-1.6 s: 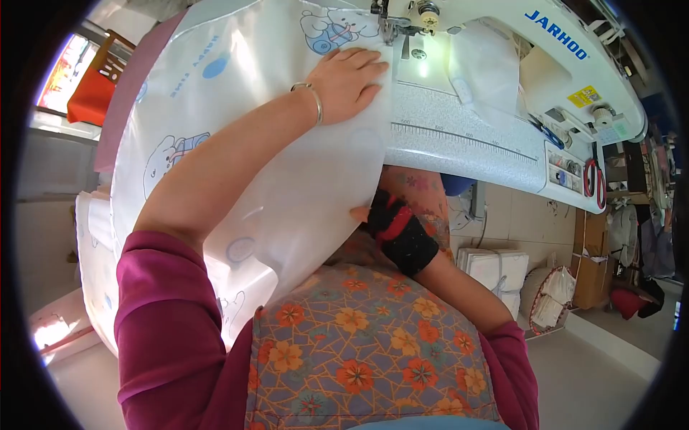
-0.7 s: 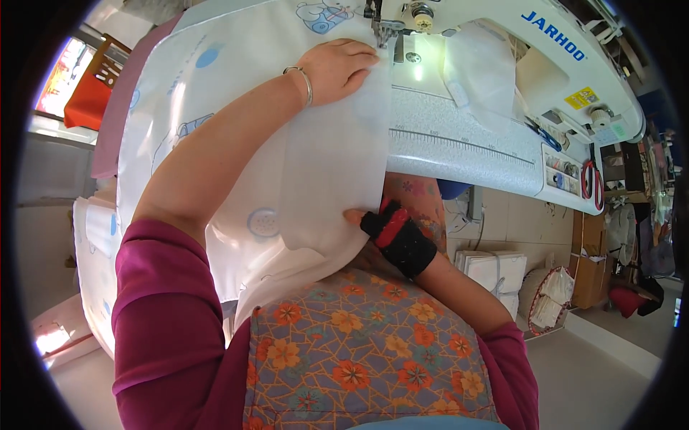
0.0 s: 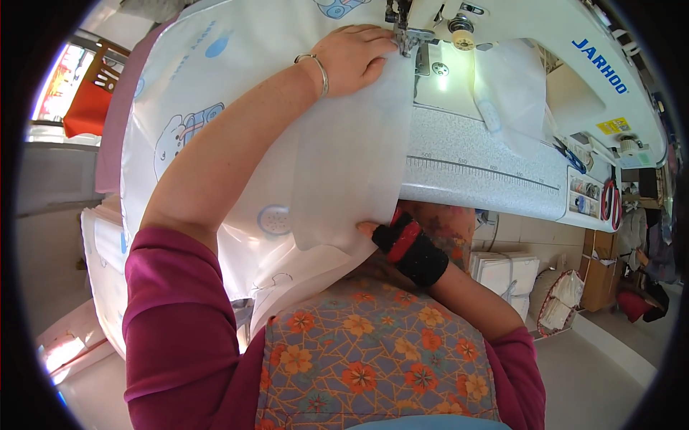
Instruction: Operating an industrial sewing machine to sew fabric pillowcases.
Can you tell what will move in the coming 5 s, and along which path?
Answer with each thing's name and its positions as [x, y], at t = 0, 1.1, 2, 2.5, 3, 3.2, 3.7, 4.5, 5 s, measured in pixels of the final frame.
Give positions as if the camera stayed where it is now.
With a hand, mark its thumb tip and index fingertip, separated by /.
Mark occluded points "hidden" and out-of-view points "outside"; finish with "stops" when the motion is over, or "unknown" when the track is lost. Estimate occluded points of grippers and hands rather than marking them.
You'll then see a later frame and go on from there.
white bear-print pillowcase: [274, 156] [373, 203] [386, 195] [374, 207] [381, 200] [389, 198] [394, 201] [365, 189] [360, 190]
left hand: [379, 59]/[392, 51] [410, 108]/[397, 76] [278, 141]/[270, 109] [265, 185]/[266, 145] [366, 109]/[369, 72] [379, 112]/[369, 69] [374, 93]/[362, 56] [300, 120]/[301, 79] [182, 233]/[194, 218]
right hand: [361, 229]/[356, 212] [443, 112]/[431, 95] [478, 21]/[483, 16] [451, 93]/[432, 74] [429, 129]/[406, 105] [437, 128]/[412, 105] [447, 122]/[409, 102] [439, 99]/[405, 74] [437, 96]/[429, 78]

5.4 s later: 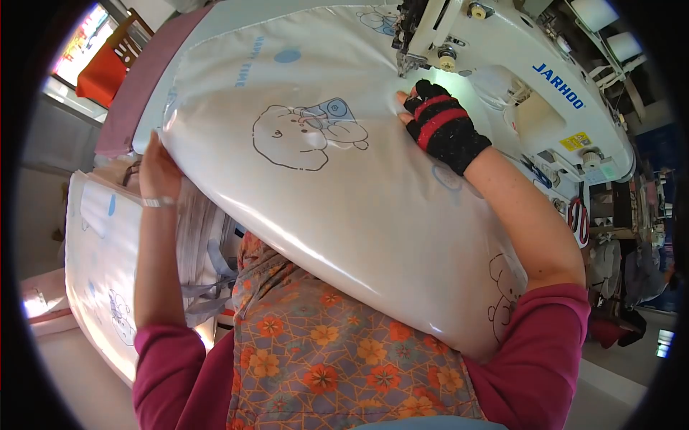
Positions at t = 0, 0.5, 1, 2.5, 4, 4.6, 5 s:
white bear-print pillowcase: [339, 161] [323, 160] [315, 165] [294, 106] [308, 80] [334, 57] [333, 52]
left hand: [165, 130]/[176, 123] [178, 97]/[169, 99] [284, 127]/[270, 89] [389, 118]/[384, 75] [360, 204]/[382, 180] [287, 124]/[307, 112] [284, 87]/[309, 78]
right hand: [406, 117]/[401, 95] [396, 123]/[392, 99] [409, 128]/[399, 115] [428, 151]/[409, 131] [442, 135]/[423, 118] [416, 148]/[404, 124] [401, 137]/[399, 110]

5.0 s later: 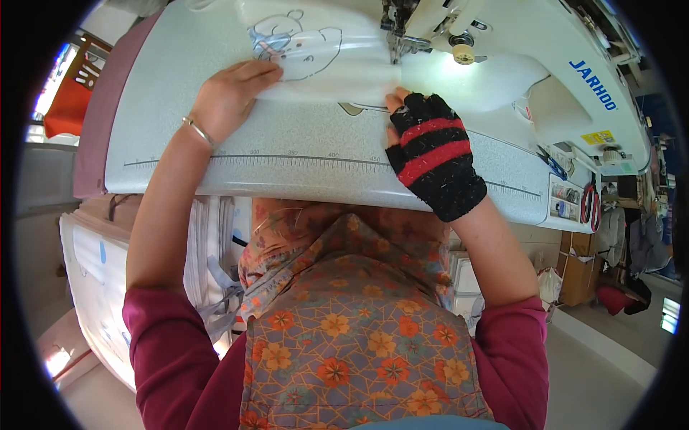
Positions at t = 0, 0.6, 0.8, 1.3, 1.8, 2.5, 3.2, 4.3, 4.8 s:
white bear-print pillowcase: [301, 38] [302, 30] [284, 33] [244, 77] [228, 87] [228, 40] outside hidden hidden
white bear-print pillowcase: [99, 290] [99, 290] [99, 290] [99, 290] [99, 290] [99, 290] [99, 290] [120, 334] [120, 335]
left hand: [250, 87]/[277, 72] [247, 59]/[277, 40] [244, 76]/[270, 56] [369, 202]/[378, 181] [364, 193]/[378, 150] [361, 74]/[371, 55] [270, 19]/outside [143, 262]/[127, 258] [141, 264]/[135, 260]
right hand: [396, 133]/[391, 100] [421, 95]/[420, 69] [424, 87]/[424, 63] [411, 108]/[387, 86] [403, 103]/[382, 81] [401, 101]/[385, 79] [412, 92]/[399, 82] [426, 80]/[413, 74] [427, 81]/[413, 72]

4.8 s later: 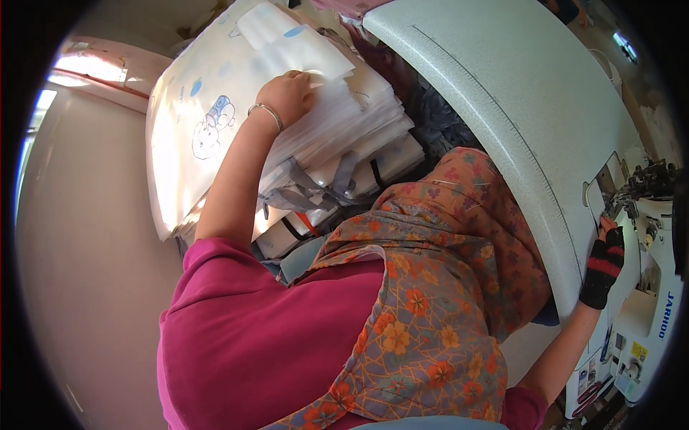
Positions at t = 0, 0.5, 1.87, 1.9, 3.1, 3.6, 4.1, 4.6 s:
white bear-print pillowcase: [221, 107] [212, 103] [321, 99] [352, 107] [561, 87] [554, 88] [573, 93] [575, 100]
left hand: [311, 93]/[307, 84] [287, 67]/[280, 75] outside [486, 15]/[473, 2] [598, 119]/[598, 114] [590, 115]/[590, 115] [604, 123]/[609, 118] [602, 121]/[599, 112]
right hand: [604, 232]/[603, 218] [604, 232]/[602, 219] [513, 194]/[515, 166] [500, 187]/[501, 160] [552, 201]/[554, 209] [550, 203]/[555, 208] [569, 185]/[583, 168] [565, 186]/[570, 172]

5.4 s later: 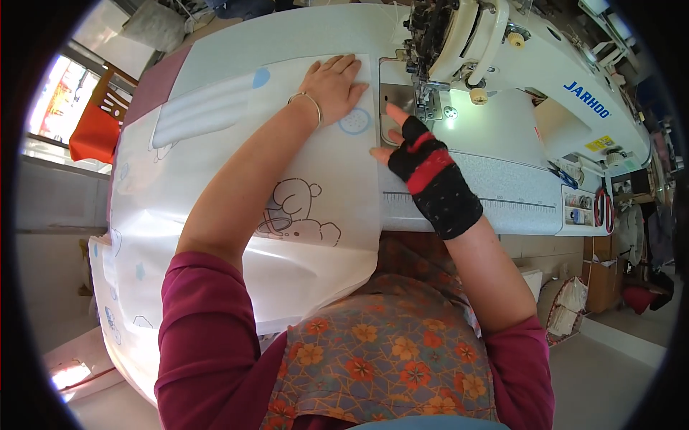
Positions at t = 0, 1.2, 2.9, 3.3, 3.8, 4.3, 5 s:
white bear-print pillowcase: [221, 193] [268, 218] [271, 194] [277, 192] [280, 225] [285, 216] [287, 164]
left hand: [362, 84]/[356, 62] [414, 130]/[415, 105] [133, 211]/[132, 211] [129, 207]/[124, 208] [338, 156]/[348, 131] [423, 162]/[422, 135] [418, 164]/[418, 134]
right hand: [371, 156]/[379, 111] [392, 267]/[387, 241] [390, 260]/[389, 231] [383, 278]/[379, 251] [384, 299]/[377, 275] [385, 273]/[378, 258] [396, 244]/[394, 232]

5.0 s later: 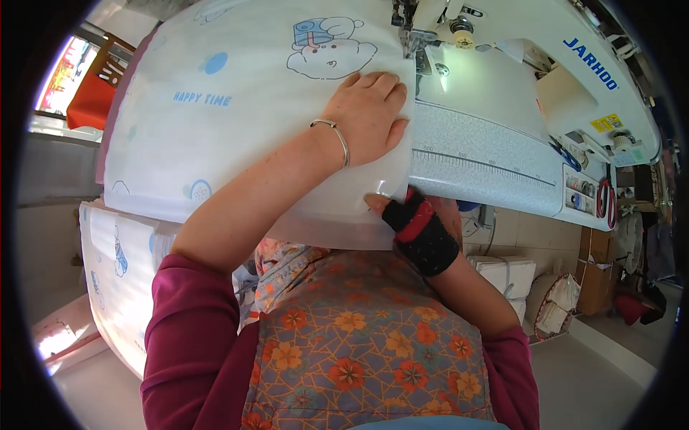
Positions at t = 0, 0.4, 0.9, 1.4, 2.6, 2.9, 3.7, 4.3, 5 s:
white bear-print pillowcase: [258, 113] [267, 109] [265, 110] [272, 85] [248, 104] [247, 129] [273, 175] [267, 205] [283, 179]
left hand: [400, 118]/[402, 88] [361, 196]/[377, 156] [320, 197]/[346, 163] [185, 155]/[203, 124] [239, 208]/[247, 186] [276, 238]/[283, 220] [357, 244]/[357, 233] [385, 115]/[386, 100] [400, 99]/[400, 75]
right hand: [369, 201]/[371, 190] [395, 193]/[399, 171] [419, 180]/[396, 157] [409, 159]/[394, 124] [399, 111]/[403, 82] [399, 112]/[402, 80] [403, 209]/[408, 201] [353, 243]/[353, 216] [383, 226]/[391, 188]

